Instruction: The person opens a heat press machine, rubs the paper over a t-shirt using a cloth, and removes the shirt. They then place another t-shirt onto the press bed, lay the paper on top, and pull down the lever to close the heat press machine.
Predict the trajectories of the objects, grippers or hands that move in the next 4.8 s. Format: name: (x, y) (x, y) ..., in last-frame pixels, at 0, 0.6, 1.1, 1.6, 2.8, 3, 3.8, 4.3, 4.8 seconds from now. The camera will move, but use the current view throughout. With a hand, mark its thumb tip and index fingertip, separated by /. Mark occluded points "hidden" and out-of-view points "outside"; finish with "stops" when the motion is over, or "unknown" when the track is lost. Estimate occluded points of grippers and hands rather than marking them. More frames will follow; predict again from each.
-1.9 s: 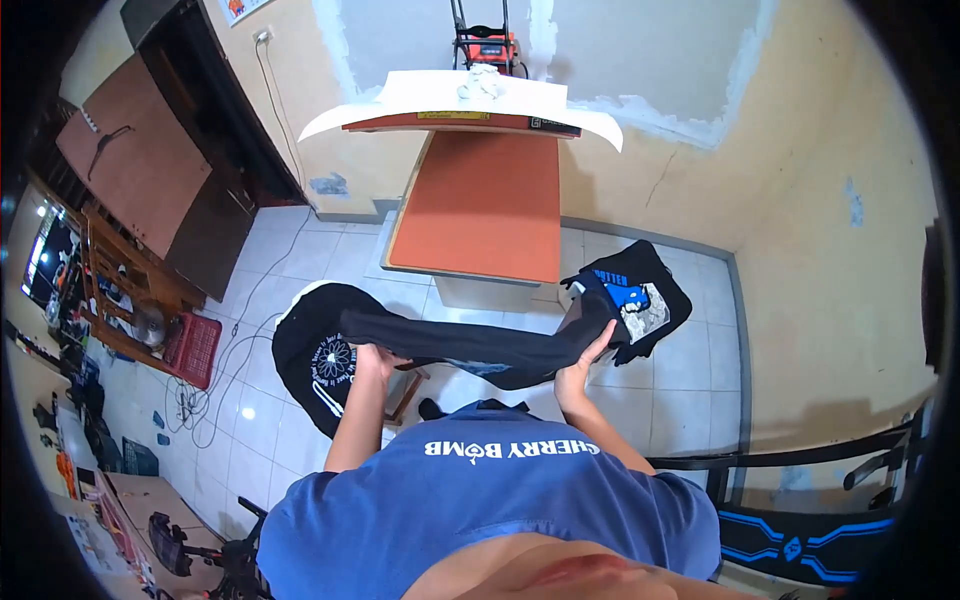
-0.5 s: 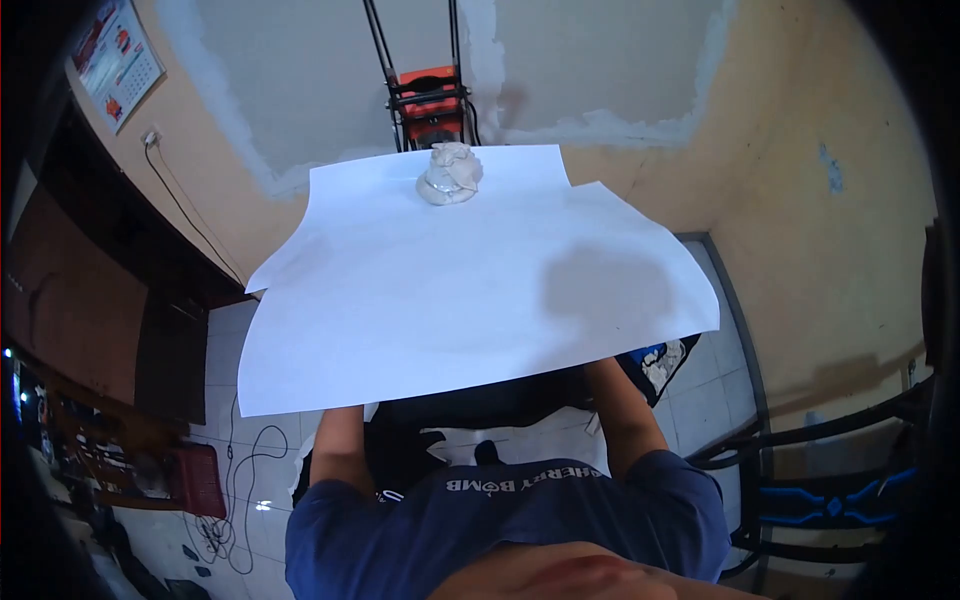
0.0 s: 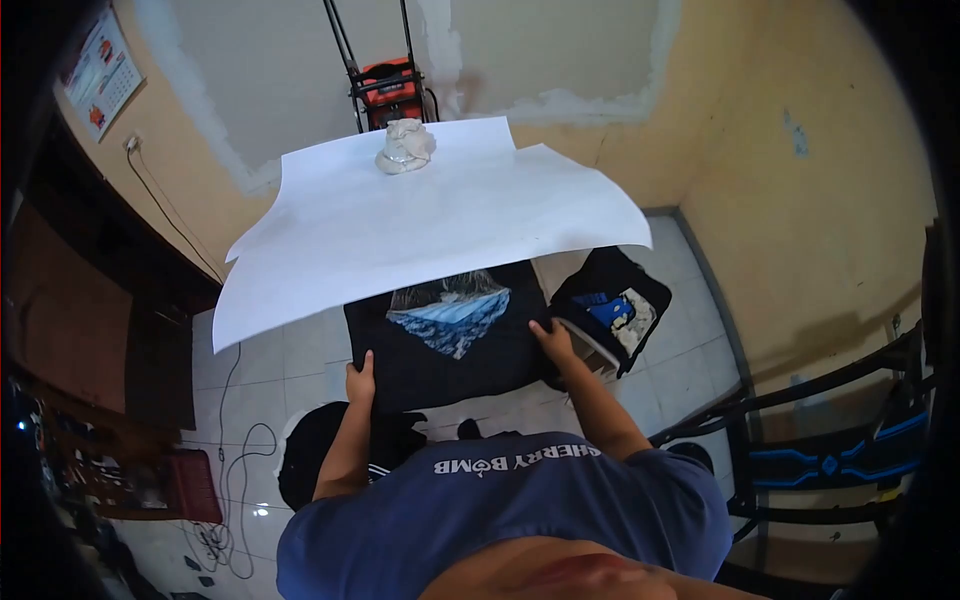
black t-shirt with mountain print: (449, 327) (466, 388) (477, 431) (476, 434) (471, 408) (466, 409) (459, 391) (459, 371) (454, 378)
orange sliding press bed: (447, 318) (462, 373) (472, 409) (472, 409) (466, 401) stops
left hand: (370, 351)/(353, 363) (383, 435)/(365, 442) (397, 477)/(377, 479) (404, 510)/(402, 506) (365, 366)/(361, 346) (343, 343)/(344, 330) (360, 374)/(340, 366) (370, 456)/(362, 453) (353, 436)/(346, 434)
right hand: (529, 324)/(549, 319) (555, 401)/(564, 395) (567, 443)/(580, 433) (586, 466)/(584, 466) (538, 324)/(539, 302) (530, 305)/(528, 294) (521, 348)/(528, 328) (543, 405)/(562, 398) (544, 390)/(550, 390)

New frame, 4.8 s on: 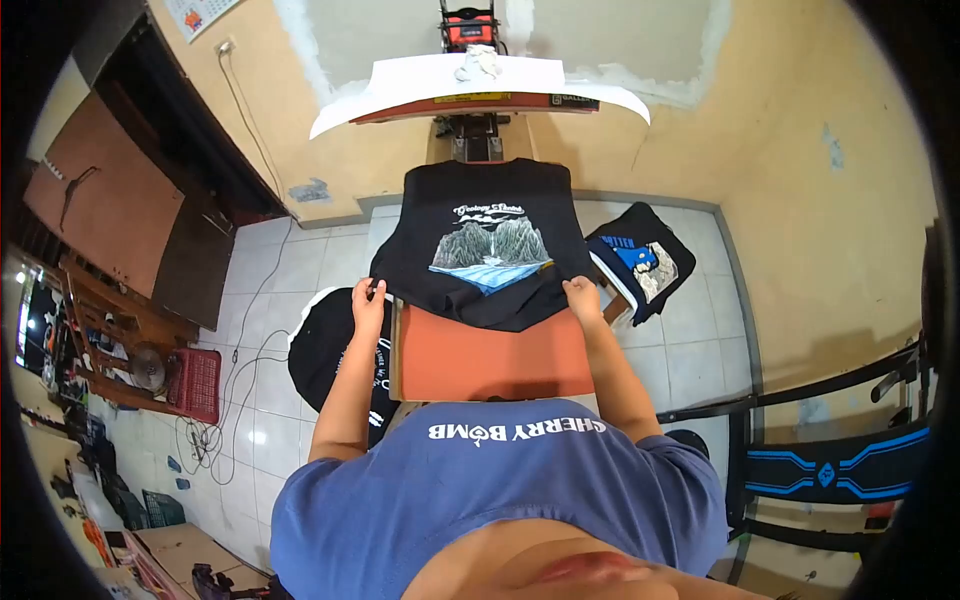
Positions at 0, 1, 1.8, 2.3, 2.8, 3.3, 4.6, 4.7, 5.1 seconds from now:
black t-shirt with mountain print: (485, 247) (494, 268) (488, 295) (491, 302) (490, 288) (490, 278) (469, 302) (468, 299) (465, 290)
left hand: (381, 284)/(374, 283) (400, 296)/(390, 297) (366, 376)/(356, 364) (380, 412)/(371, 395) (407, 363)/(394, 343) (428, 345)/(411, 323) (427, 351)/(408, 331) (428, 351)/(410, 331) (413, 341)/(385, 333)
right hand: (563, 283)/(568, 288) (628, 364)/(626, 363) (635, 369)/(644, 357) (629, 381)/(631, 374) (490, 370)/(492, 343) (511, 303)/(504, 278) (415, 216)/(411, 204) (411, 212)/(408, 200) (403, 200)/(404, 190)

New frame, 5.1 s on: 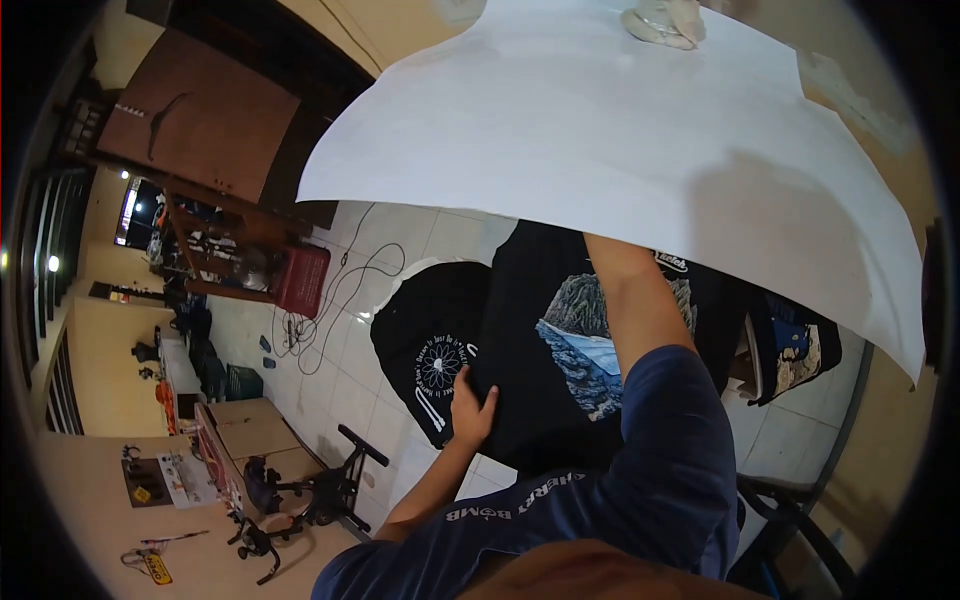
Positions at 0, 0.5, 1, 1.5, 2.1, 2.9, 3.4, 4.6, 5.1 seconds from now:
black t-shirt with mountain print: (578, 345) (588, 359) (597, 452) outside (470, 570) (570, 547) (736, 468) (541, 572) (498, 518)
left hand: (496, 391)/(468, 369) (475, 400)/(463, 394) (470, 395)/(459, 389) (471, 401)/(467, 378) (484, 398)/(478, 375) (515, 394)/(501, 374) (511, 394)/(495, 376) (517, 382)/(492, 352) (514, 290)/(502, 287)
right hand: (530, 190)/(534, 171) (520, 279)/(519, 245) (552, 368)/(554, 333) (523, 418)/(531, 392) (635, 454)/(667, 448) (685, 368)/(713, 346) (706, 234)/(725, 210) (627, 412)/(648, 386) (626, 460)/(639, 437)

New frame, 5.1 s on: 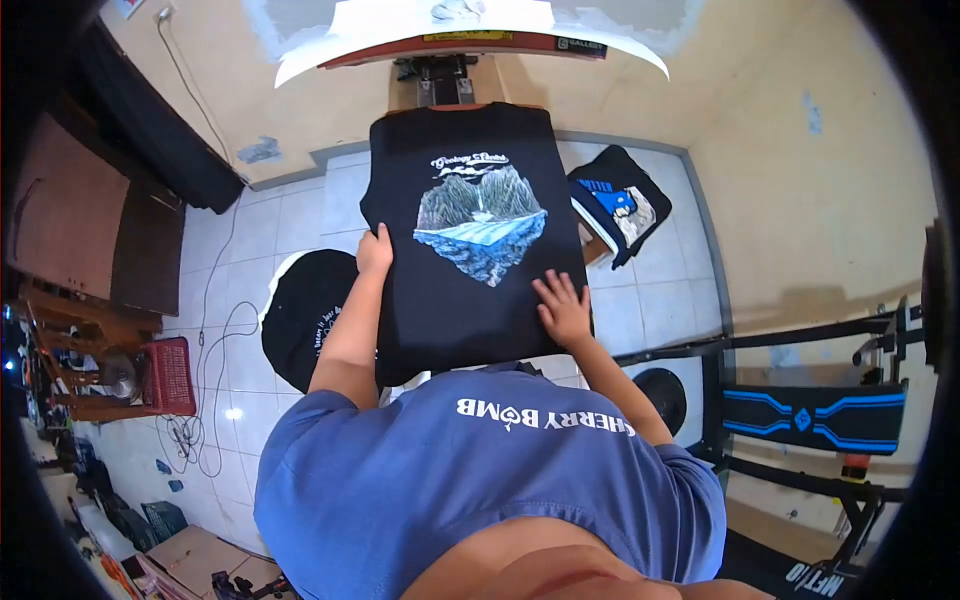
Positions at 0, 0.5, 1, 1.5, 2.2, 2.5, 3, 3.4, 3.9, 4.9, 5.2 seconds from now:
black t-shirt with mountain print: (477, 237) (476, 256) (475, 265) (420, 308) (420, 308) (420, 308) (420, 308) (420, 308) (402, 217) (477, 256) (477, 244)
white paper sheet: (473, 26) (473, 26) (473, 26) (491, 73) (486, 217) (487, 226) (481, 233) (473, 234) (473, 224) (465, 157) (464, 148)
orange sliding press bed: (478, 232) (478, 232) (478, 232) (478, 232) (478, 232) (478, 232) (478, 232) (478, 232) (472, 224) (466, 161) (464, 150)
left hand: (383, 226)/(370, 236) (378, 237)/(374, 257) (376, 314)/(382, 327) (389, 314)/(378, 306) (408, 322)/(383, 302) (407, 320)/(382, 302) (421, 323)/(394, 297) (424, 330)/(401, 301) (429, 326)/(402, 299) (416, 240)/(395, 214) (416, 221)/(396, 197)
right hand: (539, 311)/(536, 285) (478, 337)/(468, 311) (541, 195)/(553, 162) (602, 151)/(595, 143) (538, 314)/(534, 295) (480, 324)/(473, 299) (543, 297)/(557, 266) (541, 313)/(543, 294) (546, 309)/(550, 282) (534, 220)/(532, 199) (535, 201)/(535, 181)

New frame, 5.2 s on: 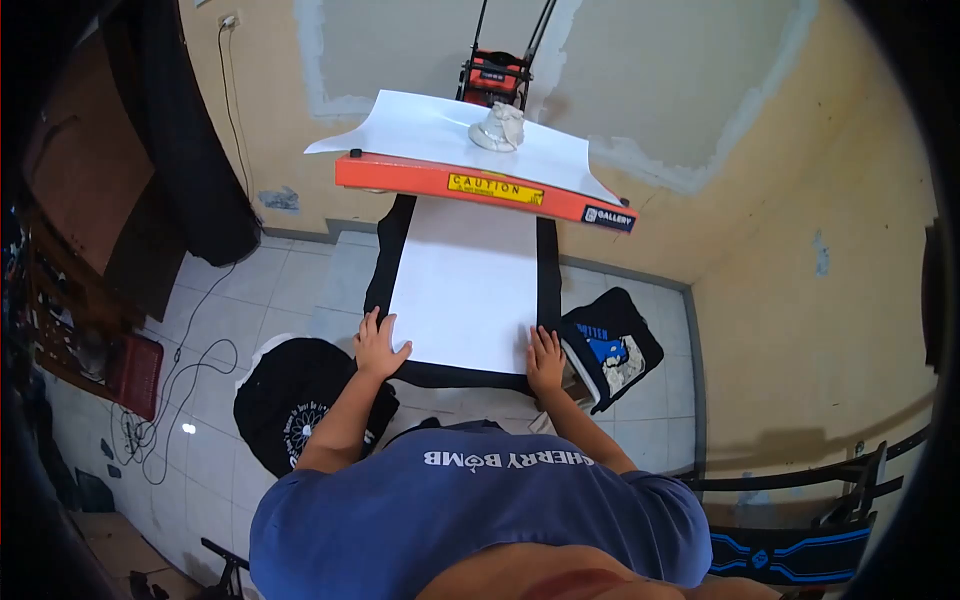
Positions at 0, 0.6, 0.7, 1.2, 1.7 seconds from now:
black t-shirt with mountain print: (462, 376) (463, 344) stops
white paper sheet: (470, 282) (469, 257) stops
orange sliding press bed: (470, 285) (467, 260) stops
left hand: (407, 347)/(392, 318) (412, 312)/(398, 284) (414, 308)/(399, 281) (414, 305)/(400, 278) (394, 271)/(379, 254)
right hand: (528, 350)/(532, 329) (692, 182)/(697, 164) (681, 123)/(688, 101) outside outside

